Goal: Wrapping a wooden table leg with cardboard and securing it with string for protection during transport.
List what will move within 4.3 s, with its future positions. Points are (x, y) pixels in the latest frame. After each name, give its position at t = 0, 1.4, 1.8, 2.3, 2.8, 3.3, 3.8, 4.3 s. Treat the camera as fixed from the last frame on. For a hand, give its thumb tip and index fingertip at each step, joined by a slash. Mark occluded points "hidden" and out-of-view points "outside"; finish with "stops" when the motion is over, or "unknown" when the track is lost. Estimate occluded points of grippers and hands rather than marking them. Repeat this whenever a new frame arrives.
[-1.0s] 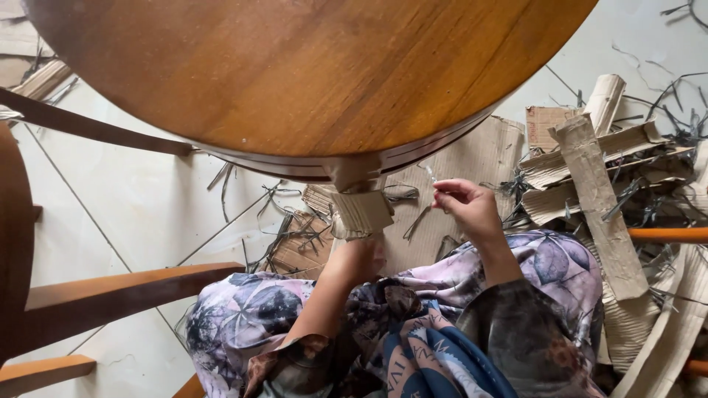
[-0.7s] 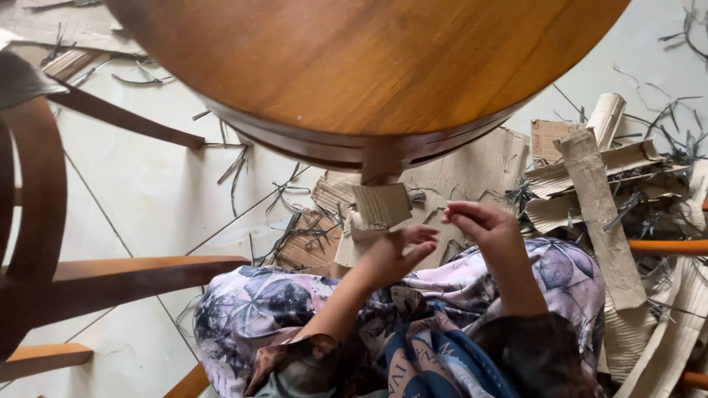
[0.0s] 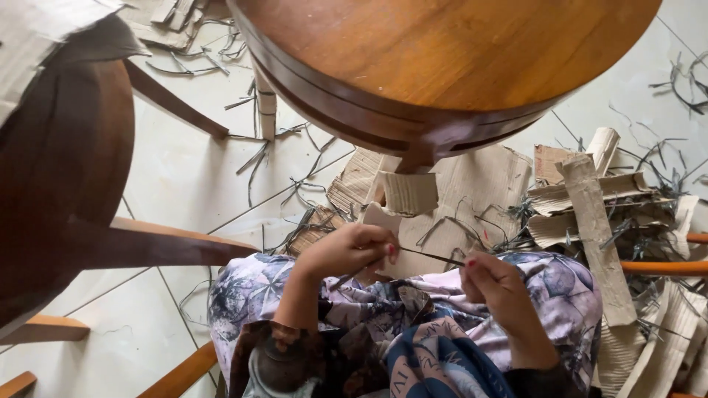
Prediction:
dark grey plastic string: (426, 255) (424, 164) (428, 163) (431, 164) (430, 166) (431, 172) (432, 177) (386, 207)
corrugated cardboard sleeve: (408, 193) (407, 173) stops
left hand: (389, 249)/(393, 260) (390, 183)/(393, 174) (398, 186)/(394, 174) (397, 185)/(392, 174) (398, 172)/(384, 154) (399, 168)/(400, 143) (397, 167)/(389, 144) (388, 171)/(386, 173)
right hand: (471, 262)/(472, 291) (436, 179)/(442, 171) (446, 172)/(449, 161) (440, 172)/(442, 165) (437, 179)/(430, 192) (386, 173)/(398, 160) (391, 172)/(407, 150) (417, 168)/(445, 146)

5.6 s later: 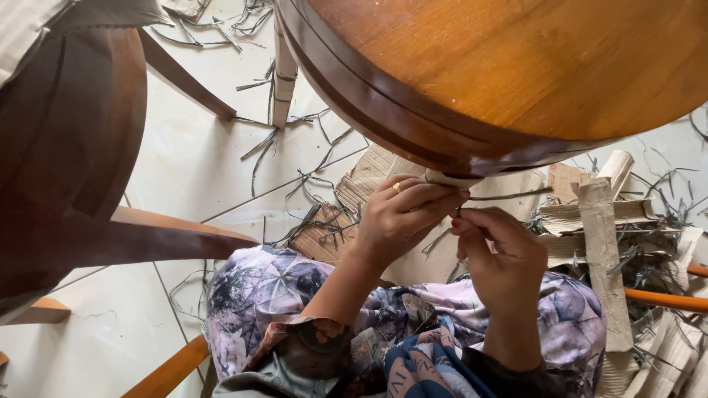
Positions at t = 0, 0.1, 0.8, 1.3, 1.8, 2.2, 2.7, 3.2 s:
dark grey plastic string: (462, 207) (462, 208) (453, 215) (453, 199) (461, 197) (459, 195) (430, 200) (438, 193)
left hand: (457, 202)/(462, 200) (455, 201)/(464, 199) (451, 206)/(460, 206) (442, 215)/(454, 216) (446, 214)/(451, 215) (443, 205)/(444, 204) (413, 177)/(412, 179) (415, 172)/(410, 171)
right hand: (461, 221)/(457, 216) (459, 217)/(451, 216) (463, 201)/(459, 193) (476, 209)/(469, 201) (460, 208)/(466, 212) (480, 200)/(458, 213) (446, 230)/(433, 229) (475, 210)/(460, 214)

